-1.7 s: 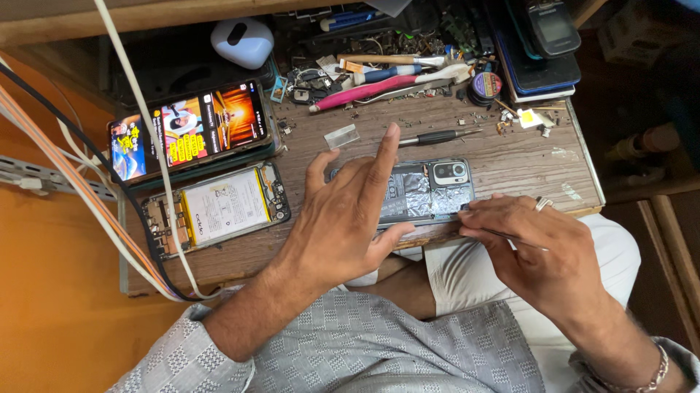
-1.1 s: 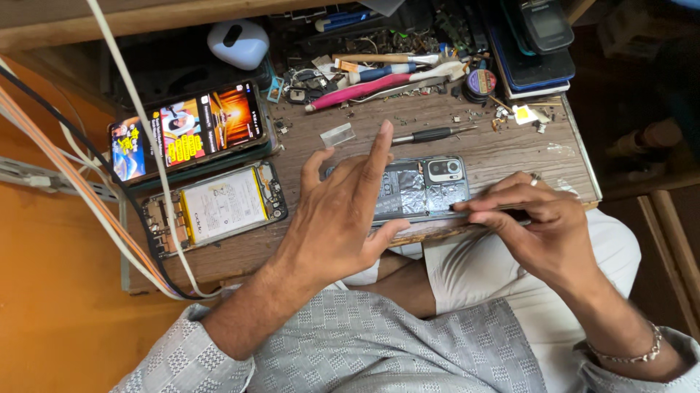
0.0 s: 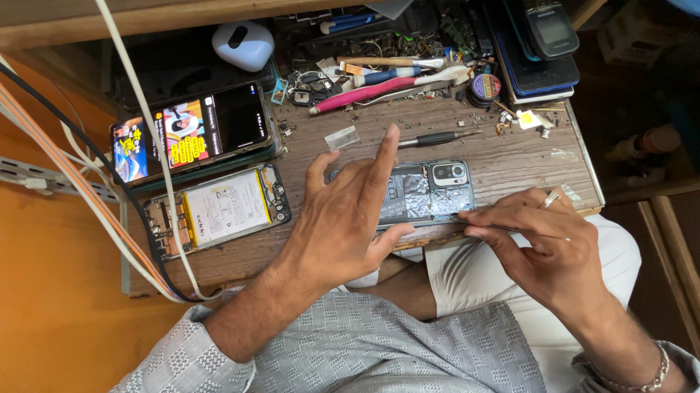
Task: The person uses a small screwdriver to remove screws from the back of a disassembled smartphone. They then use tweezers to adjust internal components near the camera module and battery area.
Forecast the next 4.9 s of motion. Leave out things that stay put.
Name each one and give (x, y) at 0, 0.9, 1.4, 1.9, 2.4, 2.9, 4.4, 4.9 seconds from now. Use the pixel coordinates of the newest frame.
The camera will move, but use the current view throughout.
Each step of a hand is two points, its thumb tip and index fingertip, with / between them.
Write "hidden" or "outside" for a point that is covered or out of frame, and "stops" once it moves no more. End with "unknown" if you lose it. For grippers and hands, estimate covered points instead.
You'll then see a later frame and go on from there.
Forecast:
metal tweezers: (514, 229) (499, 151) (484, 105) (498, 105) (563, 166) (505, 210) (507, 214) (500, 205)
right hand: (473, 232)/(475, 220) (460, 163)/(460, 157) (450, 120)/(452, 112) (452, 114)/(453, 103) (512, 169)/(521, 159) (479, 216)/(482, 207) (467, 226)/(466, 214) (469, 223)/(464, 215)

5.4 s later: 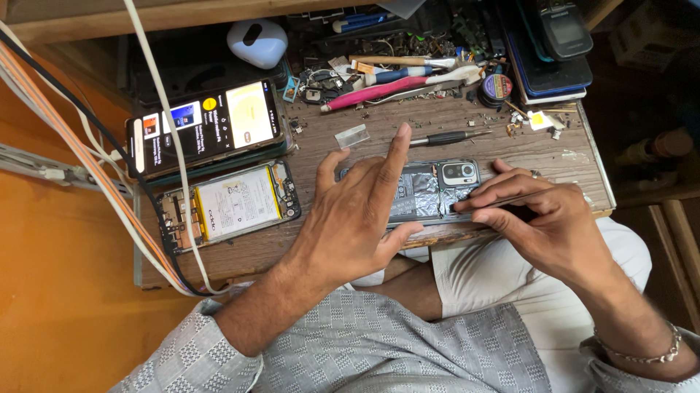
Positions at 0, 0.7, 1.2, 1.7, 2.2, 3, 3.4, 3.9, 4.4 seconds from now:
metal tweezers: (505, 201) (505, 210) (501, 203) (510, 204) (512, 198) (476, 106) (488, 103) (498, 177) (496, 179)
right hand: (479, 218)/(473, 210) (479, 220)/(476, 208) (477, 214)/(471, 205) (479, 222)/(475, 208) (478, 217)/(474, 213) (449, 117)/(449, 114) (453, 113)/(453, 105) (476, 190)/(477, 191) (472, 191)/(467, 186)

